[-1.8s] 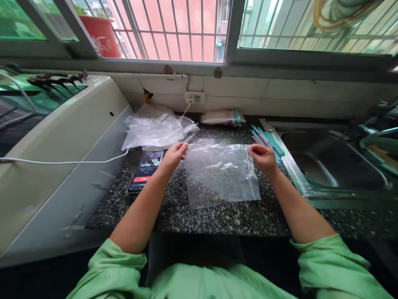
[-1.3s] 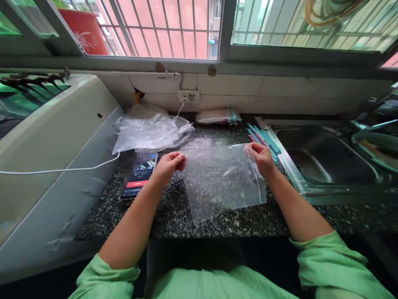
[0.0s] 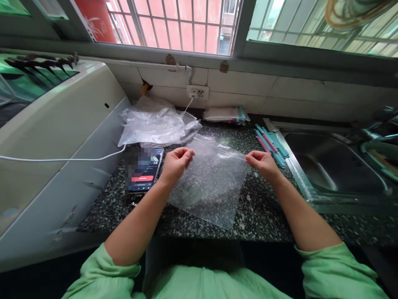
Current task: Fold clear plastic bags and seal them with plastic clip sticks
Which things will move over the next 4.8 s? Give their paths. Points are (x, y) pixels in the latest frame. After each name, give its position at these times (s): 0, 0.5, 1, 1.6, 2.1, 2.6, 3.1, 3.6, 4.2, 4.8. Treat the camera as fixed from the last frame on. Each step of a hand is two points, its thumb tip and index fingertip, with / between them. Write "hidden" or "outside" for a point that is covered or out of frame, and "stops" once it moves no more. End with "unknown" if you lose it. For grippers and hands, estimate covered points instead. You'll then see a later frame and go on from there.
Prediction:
clear plastic zip bag: (210, 182) (213, 189) (221, 196) (225, 213) (210, 212) (207, 215) (208, 216) (207, 217) (208, 217) (207, 213)
left hand: (194, 151)/(193, 155) (194, 155)/(190, 160) (198, 156)/(190, 163) (206, 168)/(203, 170) (203, 161)/(197, 167) (204, 163)/(200, 167) (207, 166)/(201, 168) (207, 168)/(204, 170) stops
right hand: (244, 156)/(250, 163) (247, 158)/(251, 163) (248, 157)/(252, 162) (213, 170)/(212, 172) (207, 168)/(209, 172) (210, 168)/(211, 172) stops

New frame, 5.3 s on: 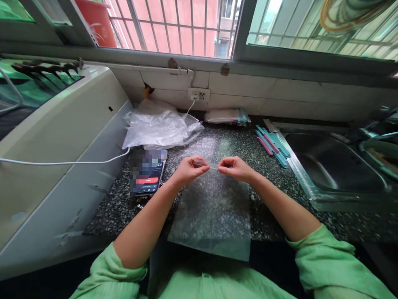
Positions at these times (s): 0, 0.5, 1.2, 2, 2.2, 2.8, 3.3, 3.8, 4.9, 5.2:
clear plastic zip bag: (213, 211) (213, 210) (215, 212) (211, 204) (210, 201) (208, 199) (211, 192) (214, 192) (215, 199) (215, 205)
left hand: (213, 168)/(207, 169) (213, 167)/(207, 168) (214, 170)/(209, 170) (209, 165)/(203, 167) (207, 163)/(201, 165) (204, 159)/(199, 162) (199, 155)/(195, 158) (201, 157)/(197, 159) (208, 164)/(203, 166) (211, 166)/(206, 168)
right hand: (217, 169)/(220, 173) (218, 168)/(219, 172) (217, 169)/(219, 172) (220, 169)/(225, 171) (226, 166)/(228, 168) (229, 166)/(233, 169) (242, 159)/(244, 161) (243, 159)/(245, 161) (237, 167)/(238, 169) (235, 171)/(238, 173)

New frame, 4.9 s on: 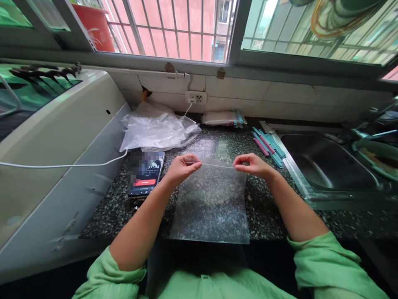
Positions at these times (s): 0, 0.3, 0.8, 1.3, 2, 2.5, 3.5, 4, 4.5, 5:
clear plastic zip bag: (211, 200) (212, 205) (215, 203) (220, 187) (216, 184) (212, 181) (211, 179) (193, 164) (197, 170) (204, 188)
left hand: (205, 165)/(200, 167) (208, 167)/(202, 169) (208, 166)/(203, 168) (198, 156)/(195, 158) (195, 154)/(191, 155) (200, 156)/(198, 158) (195, 154)/(192, 156) (167, 140)/(164, 146) (176, 142)/(173, 149) (196, 153)/(192, 158)
right hand: (233, 168)/(234, 170) (231, 172)/(234, 174) (233, 169)/(237, 172) (237, 154)/(238, 155) (229, 156)/(229, 152) (216, 166)/(217, 156) (221, 167)/(219, 165) (218, 176)/(224, 184) (219, 189)/(225, 193) (217, 187)/(224, 190)

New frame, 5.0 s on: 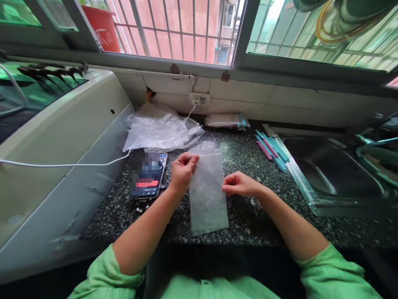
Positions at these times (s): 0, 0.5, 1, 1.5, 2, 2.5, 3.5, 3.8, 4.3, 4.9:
clear plastic zip bag: (207, 191) (209, 200) (207, 205) (209, 207) (217, 184) (205, 203) (206, 195) (208, 191) stops
left hand: (200, 155)/(196, 160) (211, 162)/(205, 168) (213, 166)/(206, 172) (216, 167)/(210, 174) (217, 191)/(209, 194) (212, 164)/(208, 169) (216, 171)/(212, 173) (214, 169)/(211, 171) (213, 167)/(211, 169) (210, 165)/(209, 167)
right hand: (220, 191)/(227, 194) (222, 179)/(225, 184) (226, 172)/(228, 178) (225, 172)/(227, 176) (239, 157)/(238, 162) (224, 171)/(225, 175) (226, 168)/(227, 171) (268, 147)/(267, 149) (278, 169)/(284, 170) (277, 163)/(281, 169)

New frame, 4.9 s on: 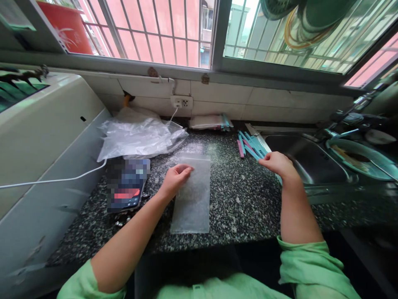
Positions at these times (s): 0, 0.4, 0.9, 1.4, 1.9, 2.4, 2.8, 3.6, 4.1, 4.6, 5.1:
clear plastic zip bag: (192, 194) (192, 196) (191, 201) (191, 204) (192, 199) (190, 202) (188, 199) (190, 199) (188, 204) stops
teal plastic clip stick: (251, 150) (229, 148) (200, 166) (197, 170) (200, 166) stops
left hand: (194, 168)/(193, 170) (192, 167)/(192, 172) (192, 171)/(190, 172) (194, 168)/(190, 175) (193, 173)/(193, 171) (190, 175)/(195, 171) (188, 174)/(194, 171) (189, 168)/(194, 170) (187, 163)/(193, 174) stops
right hand: (259, 161)/(263, 165) (241, 158)/(244, 161) (217, 173)/(219, 174) (214, 176)/(215, 174) (217, 172)/(216, 169) (218, 171)/(215, 168) (217, 172)/(214, 169) (217, 173)/(214, 170) (217, 173)/(213, 172) (218, 171)/(214, 169) (219, 170)/(215, 167)

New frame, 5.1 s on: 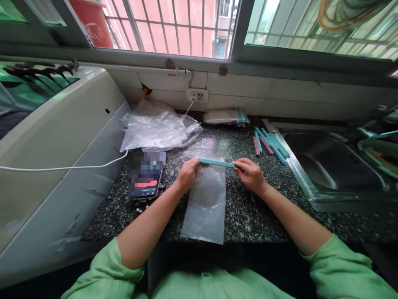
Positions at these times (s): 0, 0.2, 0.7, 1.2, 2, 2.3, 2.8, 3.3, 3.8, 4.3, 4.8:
clear plastic zip bag: (206, 199) (206, 199) (206, 193) (206, 192) (204, 192) (205, 186) (212, 187) (210, 191) (208, 188) (212, 189) (212, 190)
teal plastic clip stick: (218, 163) (218, 162) (220, 159) (232, 160) (237, 161) (245, 156) (237, 161) (233, 167) (230, 165) (231, 165) (222, 162)
left hand: (202, 157)/(207, 168) (200, 156)/(200, 169) (200, 157)/(200, 165) (199, 157)/(201, 163) (200, 154)/(199, 165) (208, 162)/(204, 161) (211, 164)/(214, 160) (212, 163)/(208, 168) (209, 163)/(204, 165) (209, 164)/(204, 168) (210, 164)/(205, 169)
right hand: (235, 167)/(230, 164) (235, 166)/(229, 163) (235, 164)/(232, 162) (241, 160)/(239, 158) (235, 165)/(236, 164) (241, 157)/(244, 156) (235, 163)/(237, 162) (231, 168)/(232, 168) (232, 170)/(229, 165) (235, 168)/(237, 164) (236, 168)/(235, 165)

